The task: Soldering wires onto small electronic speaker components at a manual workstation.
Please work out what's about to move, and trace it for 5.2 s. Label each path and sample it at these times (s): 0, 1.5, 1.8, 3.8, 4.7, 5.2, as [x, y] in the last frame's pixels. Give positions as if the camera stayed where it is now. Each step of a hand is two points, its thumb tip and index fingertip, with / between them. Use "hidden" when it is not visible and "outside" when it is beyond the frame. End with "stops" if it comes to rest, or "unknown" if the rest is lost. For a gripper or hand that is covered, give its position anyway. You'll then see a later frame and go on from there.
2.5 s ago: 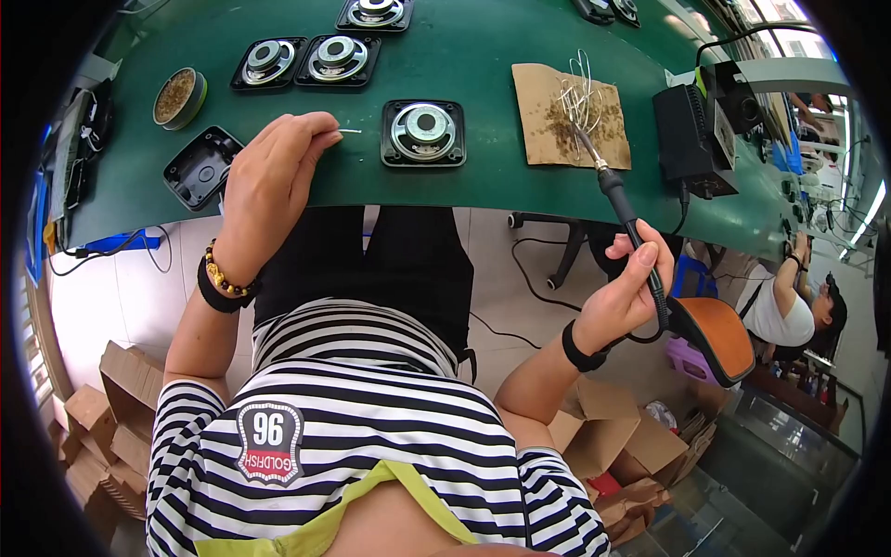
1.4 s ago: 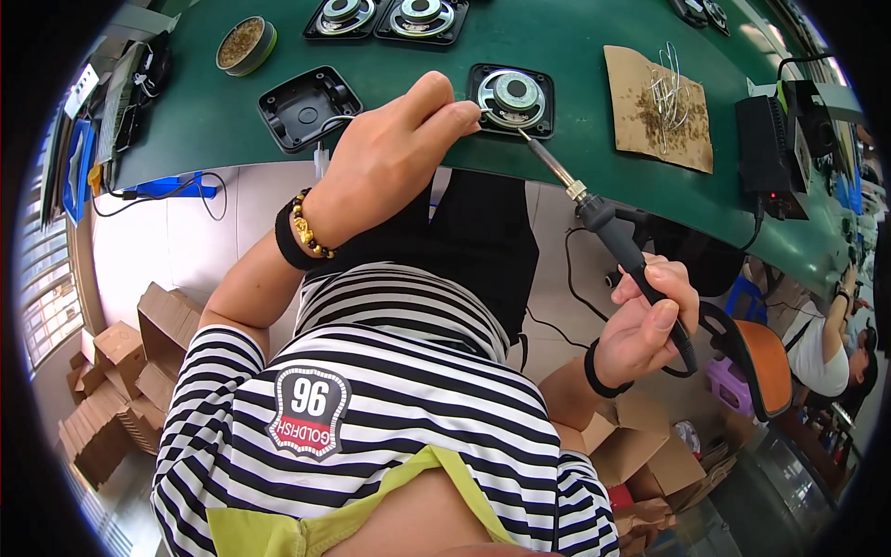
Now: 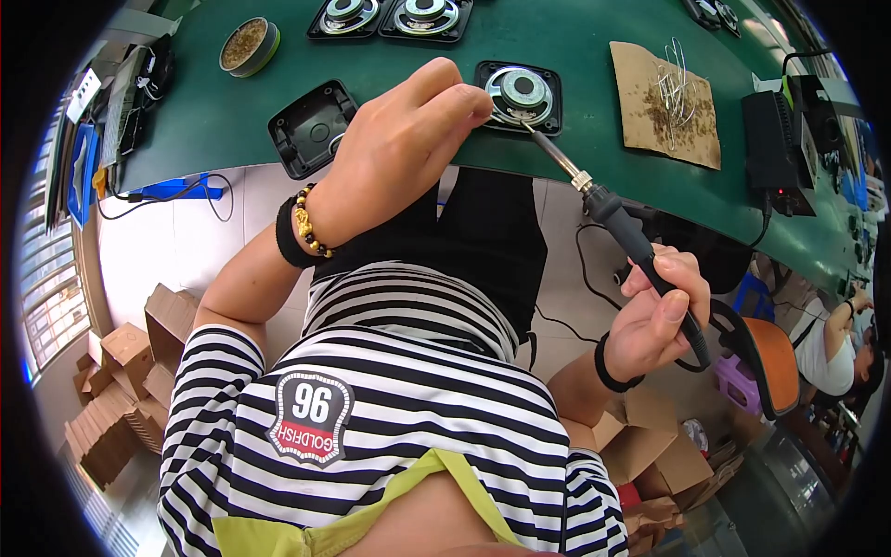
soldering iron: [611, 213] [593, 192] [605, 207] [606, 202] [655, 232] [691, 249]
square speaker with silver magnet: [519, 96] [519, 96] [519, 96] [519, 96] [534, 98] outside
black plastic housing with wires: [313, 128] [314, 130] [313, 130] hidden [339, 110] outside
right hand: [675, 300]/[658, 260] [653, 273]/[641, 235] [667, 286]/[650, 249] [656, 275]/[647, 246] [694, 309]/[686, 273] [723, 325]/[712, 297]

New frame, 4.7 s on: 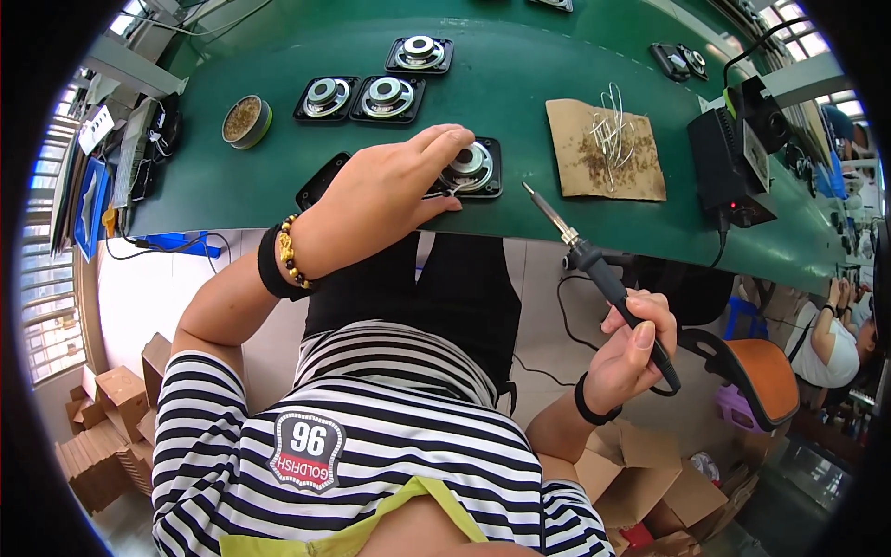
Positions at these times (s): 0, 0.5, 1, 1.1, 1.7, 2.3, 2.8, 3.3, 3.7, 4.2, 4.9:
soldering iron: [596, 267] [638, 278] [629, 284] [635, 280] [657, 281] [632, 243] [615, 184] [525, 134] [579, 125] [532, 141] [446, 167]
square speaker with silver magnet: [469, 166] outside outside outside stops
square speaker with silver magnet: [419, 54] [419, 54] [419, 54] [419, 54] [487, 127] [467, 130] stops
black plastic housing with wires: [320, 184] [308, 75] [322, 2] outside stops
black plastic housing with wires: hidden hidden hidden hidden [158, 143] [166, 134] [229, 152] [440, 231] [477, 218] [447, 232] [408, 230]
left hand: [455, 195]/[465, 134] [402, 25]/outside outside [425, 15]/outside [499, 115]/[489, 102] [179, 141]/[169, 141] [237, 203]/[238, 179] [399, 267]/[391, 251] [370, 286]/[366, 263] [408, 280]/[441, 249] [398, 301]/[414, 280]
right hand: [643, 331]/[631, 299] [681, 342]/[666, 319] [672, 348]/[658, 326] [674, 341]/[660, 320] [693, 344]/[685, 313] [684, 319]/[673, 283] [619, 313]/[624, 265] [490, 226]/[534, 188] [522, 220]/[565, 194] [495, 234]/[521, 210] [446, 248]/[447, 220]

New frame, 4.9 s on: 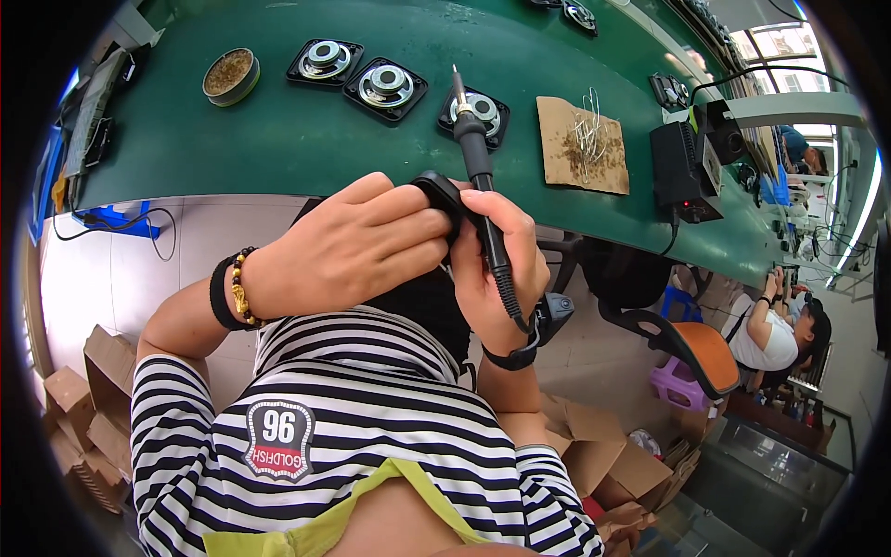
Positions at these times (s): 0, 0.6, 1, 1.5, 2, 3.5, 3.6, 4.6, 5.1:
soldering iron: [473, 146] [435, 147] [494, 161] [509, 176] [569, 187] [626, 221] [627, 223] [523, 220] [518, 215]
square speaker with silver magnet: [477, 114] [477, 114] [477, 114] [477, 114] [477, 114] [461, 140] stops
black plastic housing with wires: [440, 199] [289, 199] [178, 149] [198, 130] [204, 130] [338, 125] [338, 124] [330, 126] [328, 126]
left hand: [409, 268]/[428, 248] [250, 130]/[267, 130] [203, 80]/[203, 75] [215, 79]/[221, 72] [215, 89]/[212, 82] [423, 166]/[430, 155] [421, 165]/[429, 153] [424, 160]/[435, 146] [425, 161]/[433, 147]
right hand: [461, 219]/[474, 193] [429, 226]/[444, 195] [495, 239]/[504, 214] [517, 248]/[521, 229] [576, 257]/[580, 238] [657, 275]/[642, 252] [659, 280]/[643, 256] [581, 279]/[561, 261] [572, 271]/[554, 254]

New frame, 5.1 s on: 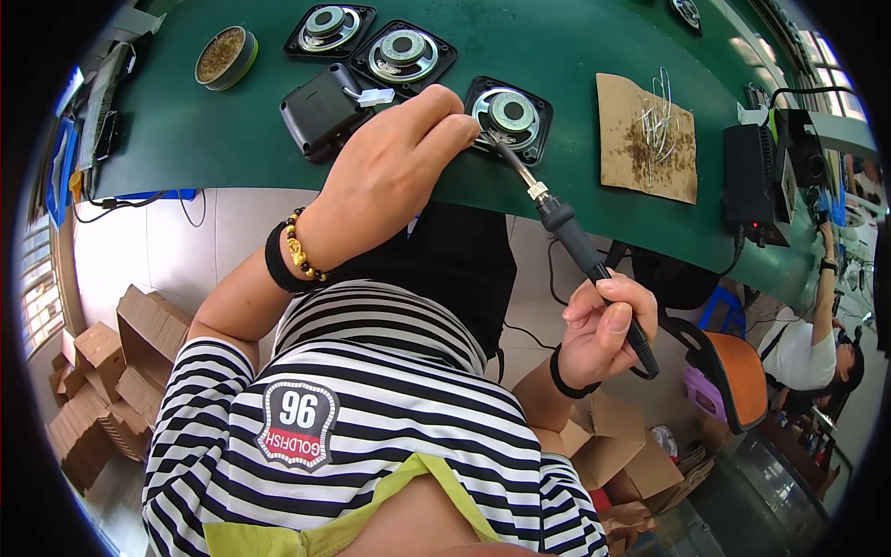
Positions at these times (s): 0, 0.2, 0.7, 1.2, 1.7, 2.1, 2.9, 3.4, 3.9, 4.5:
soldering iron: [565, 227] [565, 227] [585, 238] [606, 254] [598, 251] [589, 242] [609, 251] [636, 271] [661, 289] [663, 279]
square speaker with silver magnet: [508, 118] [508, 118] [508, 118] [508, 118] [508, 118] [508, 118] [508, 118] [518, 122] outside outside
black plastic housing with wires: [324, 113] [325, 113] [326, 112] [332, 120] [361, 132] [367, 135] [364, 136] [347, 130] outside outside
right hand: [619, 311]/[603, 281] [618, 311]/[601, 281] [638, 326]/[618, 293] [655, 340]/[639, 307] [645, 331]/[630, 306] [633, 317]/[618, 288] [651, 334]/[634, 304] [670, 349]/[654, 322] [686, 357]/[673, 334] [688, 350]/[674, 328]

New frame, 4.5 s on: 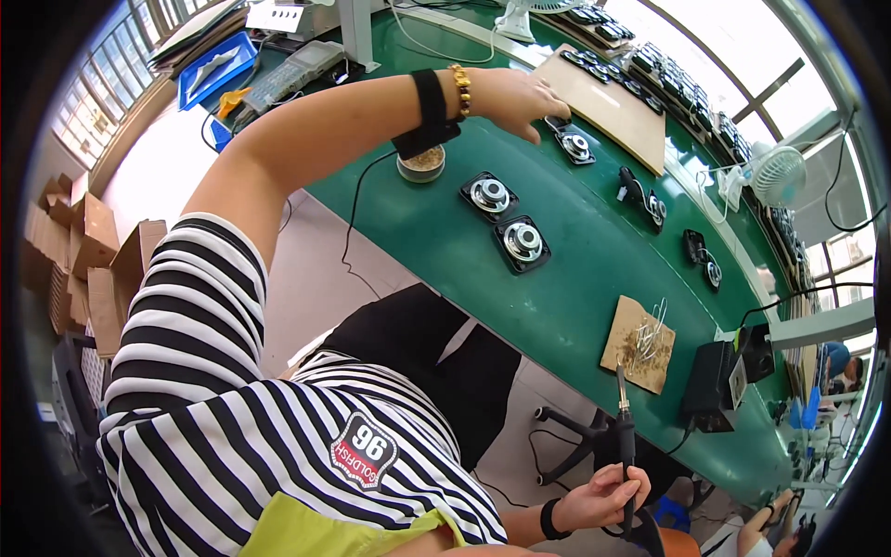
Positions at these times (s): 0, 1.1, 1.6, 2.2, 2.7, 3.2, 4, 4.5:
soldering iron: [625, 432] [627, 382] [605, 338] [600, 350] [579, 337] [598, 333] [606, 331] [619, 347]
black plastic housing with wires: hidden [453, 158] [539, 383] [505, 408] hidden hidden hidden [361, 249]
left hand: [528, 130]/[559, 107] [417, 184]/[428, 162] [480, 392]/[508, 383] [467, 416]/[487, 400] [525, 404]/[530, 394] [525, 390]/[522, 379] [518, 374]/[523, 361] [405, 194]/[406, 189]
right hand: [636, 482]/[627, 468] [624, 453]/[624, 427] [547, 395]/[585, 384] [557, 408]/[600, 405] [534, 409]/[578, 396] [529, 391]/[579, 378] [530, 387]/[582, 375] [549, 399]/[604, 392]

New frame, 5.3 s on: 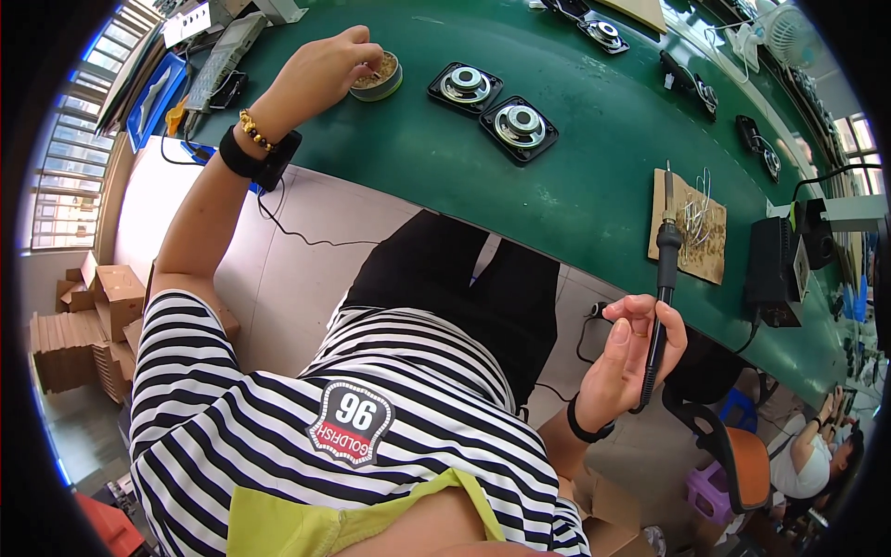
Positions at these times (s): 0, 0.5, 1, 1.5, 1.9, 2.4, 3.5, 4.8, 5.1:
soldering iron: [668, 253] [704, 280] [704, 307] [702, 296] [703, 293] [704, 301] [602, 267] [566, 236] [593, 251]
square speaker with silver magnet: [518, 128] [518, 128] [528, 135] [530, 152] stops
black plastic housing with wires: [321, 140] [318, 108] [372, 154] [376, 158] [374, 156] [376, 155] [359, 155] hidden [355, 156]
left hand: [364, 65]/[367, 62] [414, 110]/[416, 104] [503, 136]/[504, 126] [501, 157]/[504, 150] [497, 160]/[502, 153] [501, 163]/[506, 156] [481, 171]/[495, 163] unknown
right hand: [615, 326]/[662, 304] [683, 352]/[698, 327] [722, 373]/[710, 346] [718, 352]/[707, 330] [722, 348]/[708, 328] [725, 355]/[711, 334] [643, 347]/[627, 325] [610, 305]/[594, 286] [642, 329]/[621, 306]

